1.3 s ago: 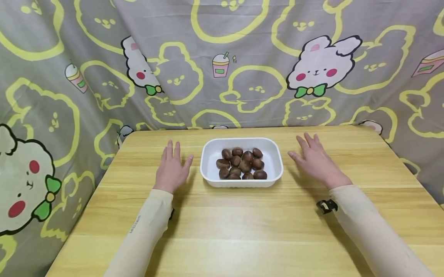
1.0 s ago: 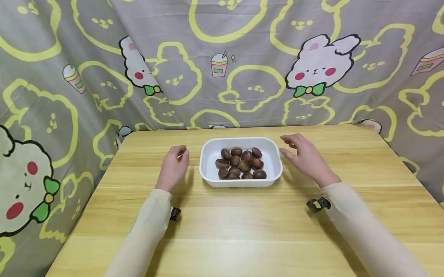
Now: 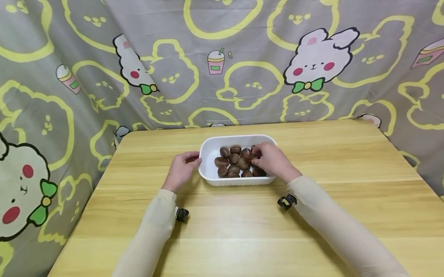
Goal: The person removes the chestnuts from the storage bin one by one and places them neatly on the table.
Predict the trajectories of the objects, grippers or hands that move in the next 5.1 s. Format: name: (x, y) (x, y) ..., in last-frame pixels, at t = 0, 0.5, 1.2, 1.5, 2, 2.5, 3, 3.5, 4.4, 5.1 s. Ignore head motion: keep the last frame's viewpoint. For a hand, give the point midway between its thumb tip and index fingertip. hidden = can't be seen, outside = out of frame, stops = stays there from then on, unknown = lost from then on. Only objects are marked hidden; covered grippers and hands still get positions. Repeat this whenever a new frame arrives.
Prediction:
brown chestnut: (255, 160) (254, 160) (254, 159) (256, 157) (271, 140) (288, 138) (296, 147) (295, 151) stops
right hand: (254, 159) (256, 162) (256, 161) (257, 157) (272, 140) (289, 137) (296, 145) (296, 149) (294, 146) (277, 140)

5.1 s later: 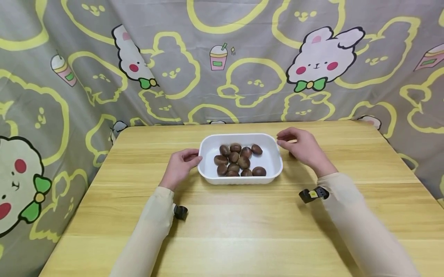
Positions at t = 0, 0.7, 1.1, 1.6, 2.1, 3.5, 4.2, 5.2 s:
brown chestnut: (243, 162) (243, 162) (244, 162) (244, 161) (244, 161) (260, 147) (291, 139) (319, 150)
right hand: (279, 140) (245, 159) (243, 161) (243, 161) (242, 162) (262, 146) (292, 137) (321, 147)

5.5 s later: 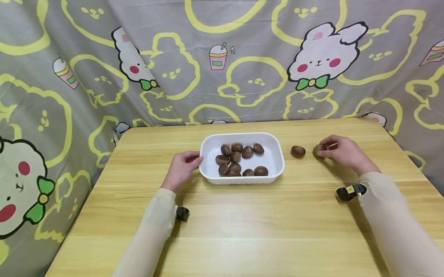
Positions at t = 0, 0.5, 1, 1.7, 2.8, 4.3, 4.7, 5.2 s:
brown chestnut: (258, 148) (258, 148) (258, 148) (258, 148) (257, 147) (259, 145) (264, 145) (278, 142)
right hand: (320, 148) (320, 149) (318, 144) (285, 133) (255, 146) (259, 142) (266, 142) (282, 139)

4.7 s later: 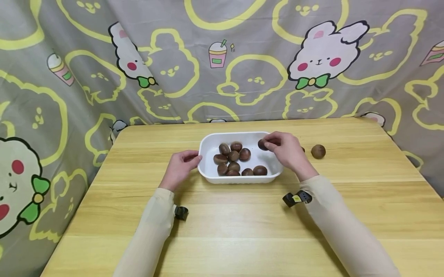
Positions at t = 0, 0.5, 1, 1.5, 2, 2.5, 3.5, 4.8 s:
brown chestnut: (264, 145) (278, 141) (303, 137) (329, 139) (338, 147) (339, 150) (335, 154) (335, 154)
right hand: (266, 142) (282, 138) (307, 133) (334, 135) (343, 144) (344, 147) (339, 137) (254, 145)

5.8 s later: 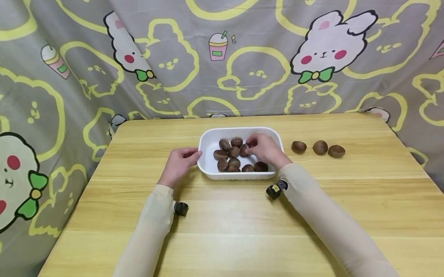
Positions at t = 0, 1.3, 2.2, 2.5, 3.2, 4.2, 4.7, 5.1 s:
brown chestnut: (245, 150) (248, 148) (289, 130) (311, 126) (353, 136) (359, 152) stops
right hand: (247, 148) (250, 146) (291, 126) (313, 123) (354, 134) (362, 149) (364, 148) (373, 136)

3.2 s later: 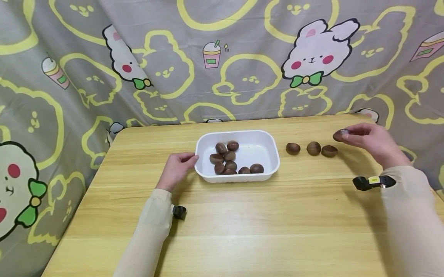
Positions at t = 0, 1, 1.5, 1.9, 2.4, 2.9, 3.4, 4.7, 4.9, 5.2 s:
brown chestnut: (341, 135) (348, 151) stops
right hand: (344, 134) (352, 148) (354, 147) (362, 135) (335, 124) (294, 130) (259, 153) (255, 169) stops

